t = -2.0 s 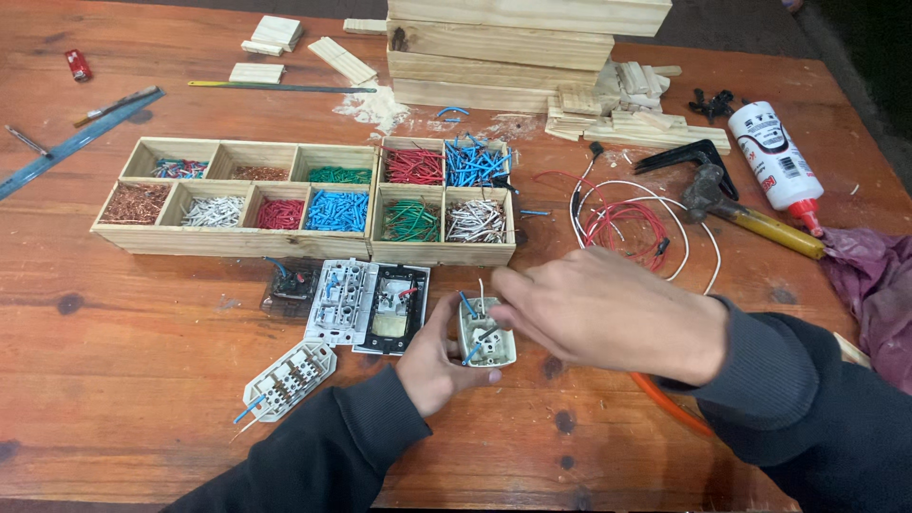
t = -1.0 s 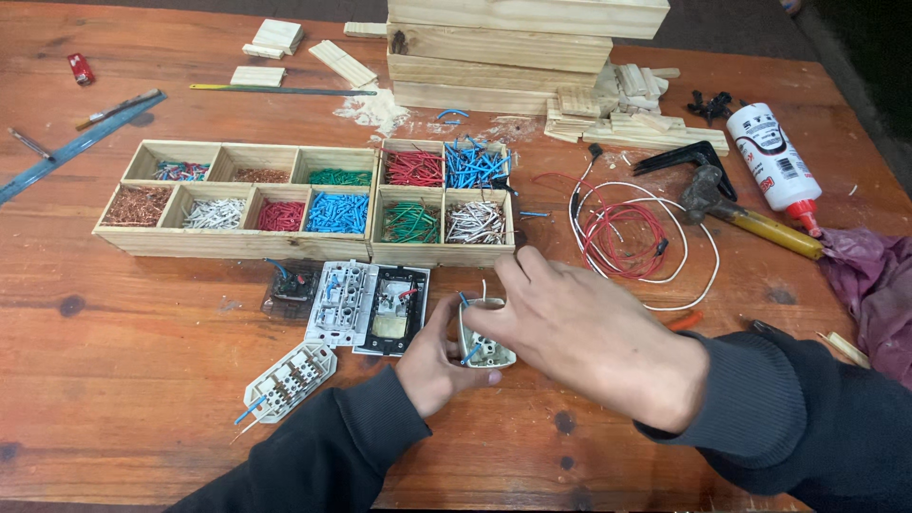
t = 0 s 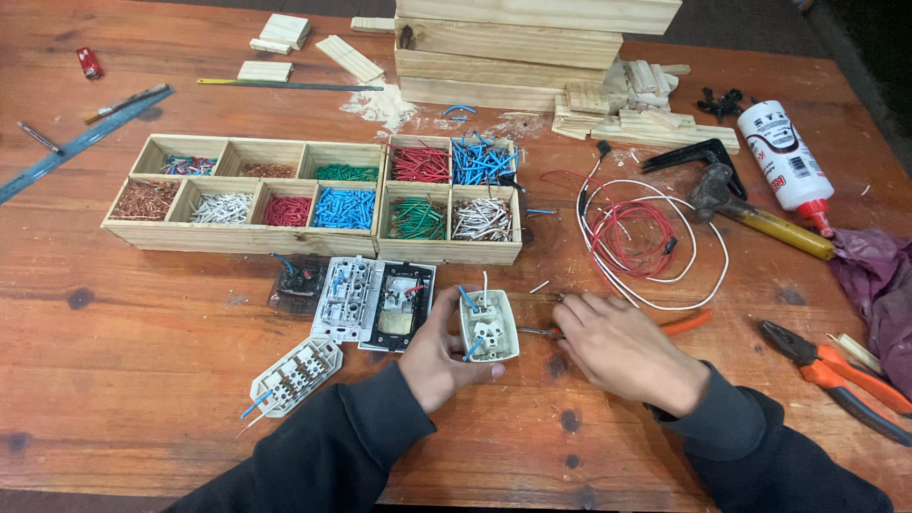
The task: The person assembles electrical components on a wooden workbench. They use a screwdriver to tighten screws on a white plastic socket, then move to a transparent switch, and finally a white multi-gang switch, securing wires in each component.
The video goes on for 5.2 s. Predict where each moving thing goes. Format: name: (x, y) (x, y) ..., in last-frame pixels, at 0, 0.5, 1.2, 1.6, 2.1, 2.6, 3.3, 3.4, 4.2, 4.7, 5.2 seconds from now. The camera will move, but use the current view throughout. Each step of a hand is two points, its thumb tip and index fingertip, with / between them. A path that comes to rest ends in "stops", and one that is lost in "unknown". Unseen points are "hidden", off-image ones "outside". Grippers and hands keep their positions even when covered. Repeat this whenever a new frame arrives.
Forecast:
white plastic socket: (489, 328) (480, 315) (479, 322) (490, 328) (490, 329) (492, 329) (490, 332) (491, 332) (494, 332) (500, 341) (503, 344)
orange-handled screwdriver: (547, 333) (564, 314) stops
short blue wire piece: (473, 348) hidden hidden hidden (508, 325) (518, 236) hidden hidden hidden hidden hidden
short white wire piece: (484, 285) (487, 287) (489, 289) (490, 292) (488, 287) (489, 287) (489, 288) (489, 287) (495, 288) (493, 304) (503, 308)
short blue wire piece: (467, 298) (468, 300) (472, 299) (473, 302) (470, 300) (471, 299) (469, 301) (470, 300) (474, 305) (482, 310) (487, 311)
left hand: (503, 373)/(480, 294) (501, 380)/(478, 292) (506, 374)/(477, 293) (496, 373)/(480, 298) (507, 377)/(481, 295) (506, 374)/(478, 294) (503, 378)/(482, 300) (504, 379)/(482, 300) (508, 381)/(490, 300) (514, 381)/(496, 316) (515, 385)/(502, 317)
right hand: (563, 345)/(564, 327) (469, 373)/(467, 352) (472, 350)/(472, 348) (477, 393)/(464, 373) (526, 322)/(518, 307) (528, 244)/(527, 235) (486, 181)/(487, 178) (490, 183)/(489, 177) (546, 318)/(540, 300) (501, 321)/(495, 306) (502, 321)/(505, 318)

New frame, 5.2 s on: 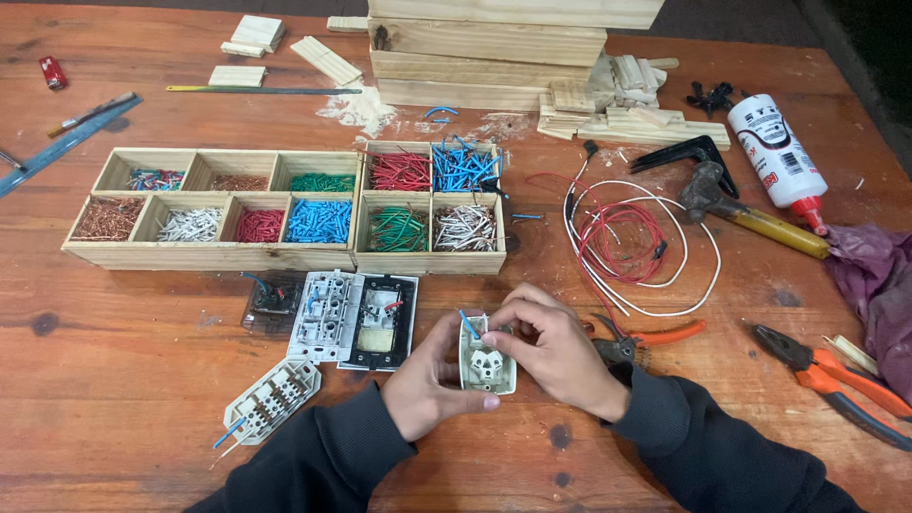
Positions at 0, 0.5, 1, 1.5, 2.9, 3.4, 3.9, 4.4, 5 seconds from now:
white plastic socket: (487, 359) (486, 362) (487, 361) (486, 366) (483, 365) (482, 364) (478, 356) (472, 346) (469, 346)
short white wire piece: (486, 322) (487, 329) (488, 322) (493, 322) (495, 337) (494, 333) (504, 323) (501, 281) hidden
short blue wire piece: (470, 325) (468, 327) (469, 327) (470, 329) (470, 329) (470, 329) (459, 321) (452, 315) hidden
left hand: (499, 403)/(485, 330) (499, 404)/(489, 333) (500, 403)/(490, 331) (496, 408)/(490, 338) (495, 406)/(484, 325) (495, 407)/(484, 330) (490, 398)/(479, 330) (487, 387)/(470, 314) (484, 387)/(465, 310)
right hand: (485, 336)/(488, 333) (487, 336)/(483, 331) (487, 335)/(494, 333) (491, 332)/(489, 335) (490, 344)/(490, 334) (493, 342)/(501, 340) (502, 334)/(504, 330) (494, 301)/(507, 298) (473, 248)/(487, 241)

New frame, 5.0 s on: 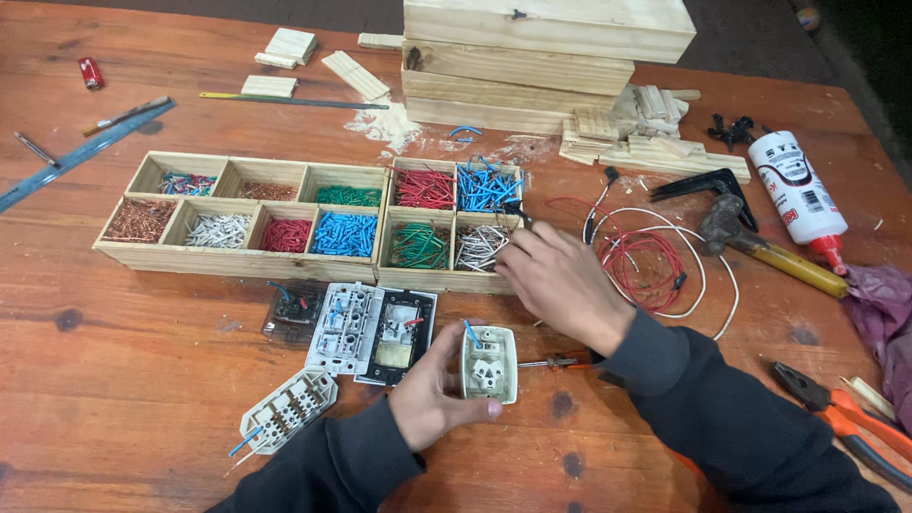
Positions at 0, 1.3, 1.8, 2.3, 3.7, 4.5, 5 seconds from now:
white plastic socket: (489, 365) (501, 380) (504, 390) (493, 370) (491, 363) (501, 372) (505, 351)
short blue wire piece: hidden (493, 345) (484, 344) (500, 284) hidden hidden hidden
left hand: (503, 408)/(485, 328) (508, 425)/(500, 337) (508, 434)/(505, 362) (504, 416)/(491, 332) (502, 410)/(488, 327) (508, 426)/(497, 332) (491, 420)/(469, 334)
right hand: (498, 268)/(511, 262) (490, 360)/(498, 352) (495, 355)/(496, 348) (519, 294)/(523, 283) (518, 246)/(518, 232) (506, 425)/(506, 321) (511, 404)/(522, 310)

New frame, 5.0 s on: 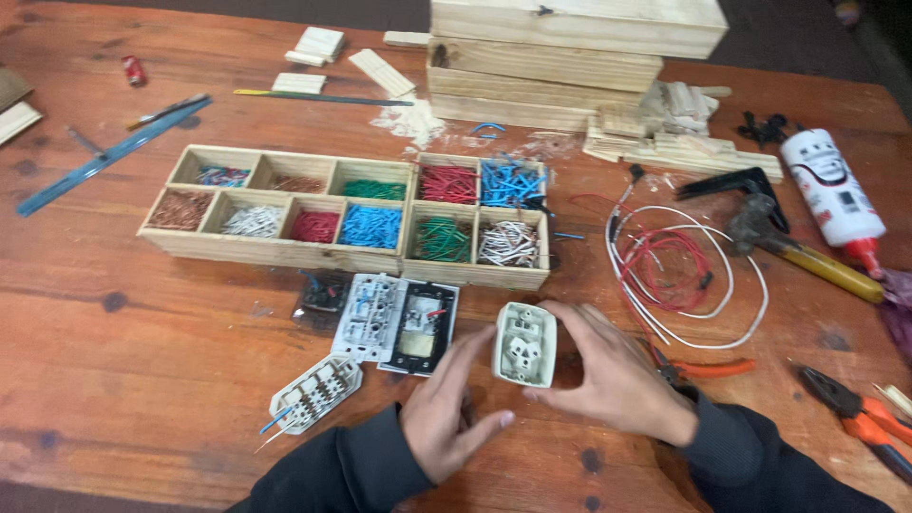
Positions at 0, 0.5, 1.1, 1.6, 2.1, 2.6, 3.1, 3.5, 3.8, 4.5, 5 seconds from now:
white plastic socket: (524, 345) (378, 363) (260, 313) (263, 299) (265, 301) stops
orange-handled screwdriver: (585, 358) (585, 358) hidden hidden hidden hidden hidden hidden hidden (592, 362) (624, 360)
transparent switch with wires: (323, 298) (323, 298) (323, 298) (323, 298) (321, 302) (312, 299) (335, 287) (485, 376) (542, 389) (514, 376) (510, 372)
left hand: (509, 411)/(489, 327) (391, 421)/(374, 298) (260, 361)/(263, 272) (300, 334)/(289, 264) (319, 319)/(312, 285) (317, 309)/(314, 281) (327, 302)/(320, 270) (480, 397)/(487, 351) (536, 404)/(531, 369) (529, 388)/(525, 363) (522, 378)/(516, 359)
right hand: (529, 398)/(541, 305) (402, 430)/(412, 306) (359, 311)/(360, 287) (340, 276)/(343, 277) (367, 288)/(367, 287) (393, 298)/(392, 296) (425, 315)/(417, 292) (513, 432)/(521, 322) (545, 422)/(553, 348) (589, 370)/(592, 351) (631, 362)/(614, 353)

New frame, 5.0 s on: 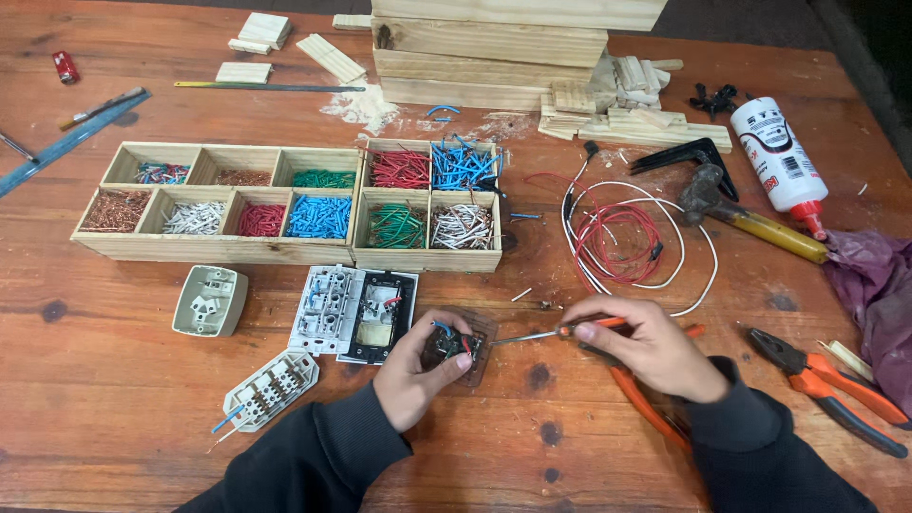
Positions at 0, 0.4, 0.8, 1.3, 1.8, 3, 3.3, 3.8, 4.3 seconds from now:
orange-handled screwdriver: (567, 331) (547, 328) (543, 327) (551, 335) (539, 336) stops
right hand: (576, 332)/(562, 325) (557, 321)/(545, 323) (552, 319)/(541, 324) (555, 317)/(578, 345) (547, 335)/(551, 341) (543, 345)/(535, 320) (547, 338)/(540, 324) stops

